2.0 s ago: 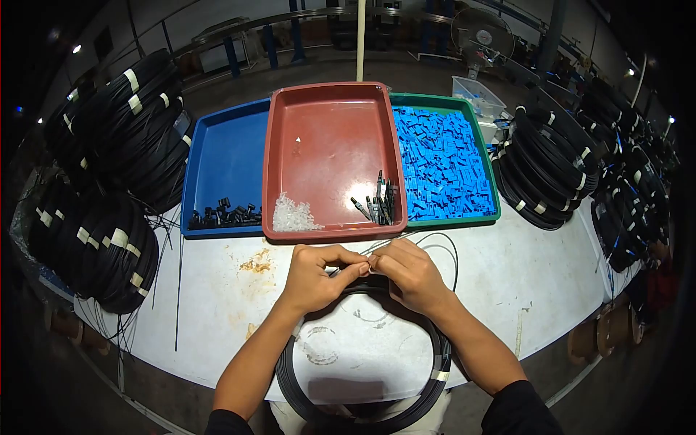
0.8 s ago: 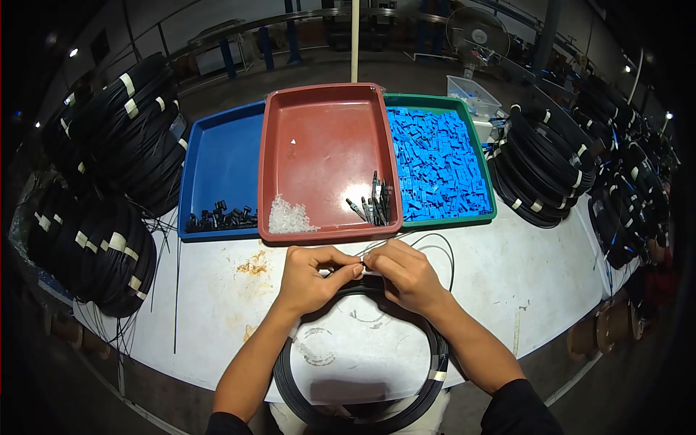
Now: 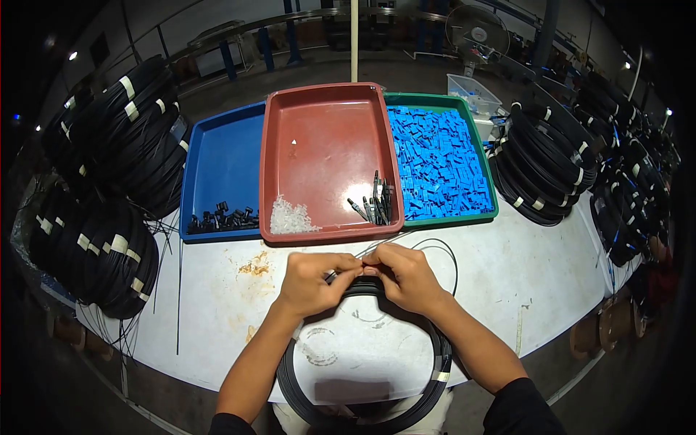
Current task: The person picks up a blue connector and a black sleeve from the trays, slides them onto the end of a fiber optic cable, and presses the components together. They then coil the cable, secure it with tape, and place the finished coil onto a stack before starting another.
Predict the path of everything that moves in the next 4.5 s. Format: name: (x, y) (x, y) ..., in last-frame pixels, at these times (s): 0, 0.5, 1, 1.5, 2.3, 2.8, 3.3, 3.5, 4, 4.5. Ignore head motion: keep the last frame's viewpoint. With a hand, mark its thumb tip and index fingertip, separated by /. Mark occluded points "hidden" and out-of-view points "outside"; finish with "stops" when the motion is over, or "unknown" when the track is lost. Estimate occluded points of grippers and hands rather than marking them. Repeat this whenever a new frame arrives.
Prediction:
left hand: (357, 276)/(360, 268) (357, 270)/(359, 264) (358, 267)/(357, 263) (355, 265)/(355, 259) (350, 261)/(333, 236) (353, 270)/(344, 267) (283, 203)/(284, 194) (291, 205)/(298, 197) (292, 205)/(298, 200) (303, 213)/(303, 206)
right hand: (371, 270)/(372, 264) (373, 270)/(371, 263) (374, 267)/(373, 264) (370, 269)/(372, 257) (390, 269)/(362, 257) (378, 273)/(357, 262) (378, 274)/(360, 264) (378, 272)/(364, 265) (381, 273)/(363, 265) (379, 270)/(365, 259)

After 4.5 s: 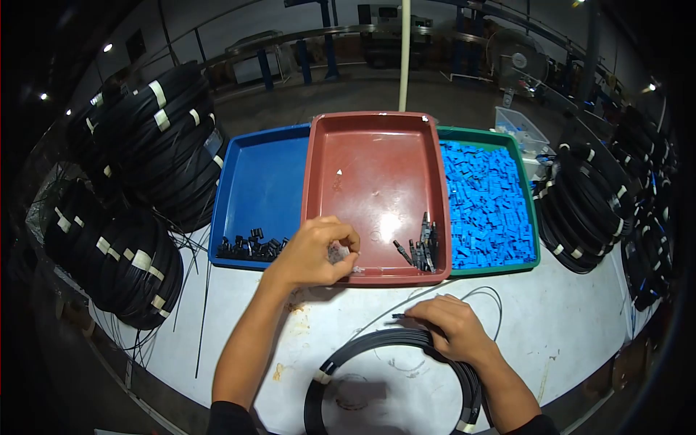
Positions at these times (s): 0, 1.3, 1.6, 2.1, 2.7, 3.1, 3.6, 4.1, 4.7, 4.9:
black fiber optic cable end with black connector: (401, 316) (416, 306) (414, 306) (414, 306) (411, 310) (408, 320) (405, 323) (414, 313) (496, 250) (497, 247)
small clear plastic cap: (358, 269) (394, 303) (396, 304) (396, 305) (397, 310) (393, 322) (389, 323) (404, 313) (487, 241) (489, 238)
left hand: (350, 258)/(350, 250) (390, 306)/(390, 299) (391, 309)/(391, 302) (391, 308)/(392, 301) (395, 313)/(396, 304) (389, 321)/(398, 313) (378, 320)/(394, 317) (385, 315)/(392, 305) (436, 253)/(442, 238) (459, 225)/(469, 215)
right hand: (423, 324)/(412, 313) (428, 311)/(427, 300) (427, 312)/(427, 304) (427, 312)/(428, 304) (423, 316)/(426, 308) (419, 324)/(423, 316) (414, 329)/(415, 320) (420, 319)/(422, 311) (498, 257)/(501, 252) (499, 255)/(503, 250)

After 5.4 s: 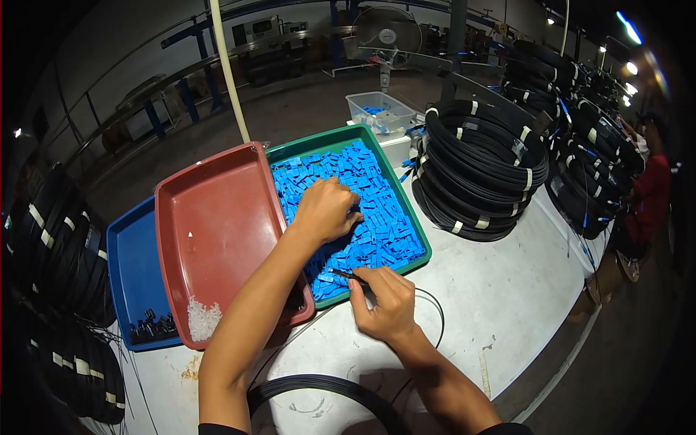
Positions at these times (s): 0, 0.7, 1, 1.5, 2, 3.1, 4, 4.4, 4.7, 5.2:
black fiber optic cable end with black connector: (347, 275) (344, 277) (329, 288) (287, 344) (277, 354) (268, 363) (270, 362) (272, 350) (272, 345) (271, 358)
small clear plastic cap: (332, 270) (329, 273) (315, 284) (269, 347) (264, 356) hidden hidden hidden (255, 346) (254, 361)
blue connector housing: hidden (322, 208) (273, 271) (247, 341) (239, 356) (257, 360) (259, 359) (254, 353) (234, 351) (243, 359)
left hand: (356, 216)/(354, 206) (319, 214)/(327, 205) (272, 278)/(279, 268) (250, 349)/(247, 329) (251, 355)/(240, 351) (257, 364)/(258, 352) (260, 364)/(260, 351) (253, 359)/(253, 349) (238, 355)/(234, 341) (257, 365)/(241, 354)
right hand: (354, 282)/(359, 274) (352, 283)/(355, 276) (340, 294)/(342, 287) (296, 352)/(295, 341) (290, 357)/(286, 347) (287, 375)/(269, 365) (286, 374)/(272, 363) (288, 356)/(284, 343) (290, 350)/(290, 338) (287, 359)/(284, 353)

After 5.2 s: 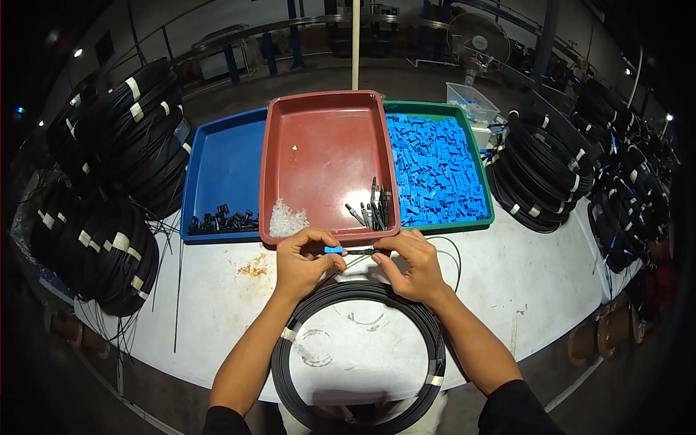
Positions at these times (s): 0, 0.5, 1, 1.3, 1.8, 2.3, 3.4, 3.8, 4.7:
black fiber optic cable end with black connector: (363, 252) (362, 259) (368, 258) (367, 264) (367, 266) (368, 267) (368, 261) (365, 265) (368, 271)
blue connector housing: (334, 250) (343, 261) (352, 262) (351, 267) (351, 269) (352, 270) hidden hidden hidden
left hand: (345, 258)/(334, 245) (354, 270)/(347, 254) (355, 267)/(354, 255) (357, 273)/(354, 263) (356, 276)/(354, 267) (358, 274)/(356, 265) (359, 268)/(360, 259) (358, 271)/(359, 264) (359, 281)/(365, 274)
right hand: (376, 257)/(379, 249) (372, 265)/(373, 256) (376, 264)/(379, 254) (375, 267)/(380, 261) (371, 269)/(378, 263) (369, 268)/(374, 263) (372, 267)/(376, 257) (374, 272)/(372, 262) (374, 283)/(377, 274)

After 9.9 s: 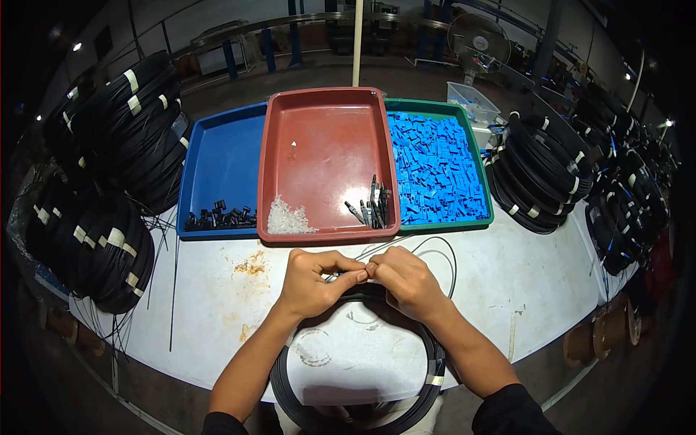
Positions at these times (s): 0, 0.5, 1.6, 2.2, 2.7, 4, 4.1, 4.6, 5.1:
left hand: (361, 277)/(361, 270) (360, 279)/(362, 271) (361, 267)/(371, 260) (349, 274)/(352, 267) (351, 275)/(354, 267) (367, 280)/(373, 278) (356, 273)/(358, 272) (345, 275)/(350, 273) (353, 271)/(351, 276)

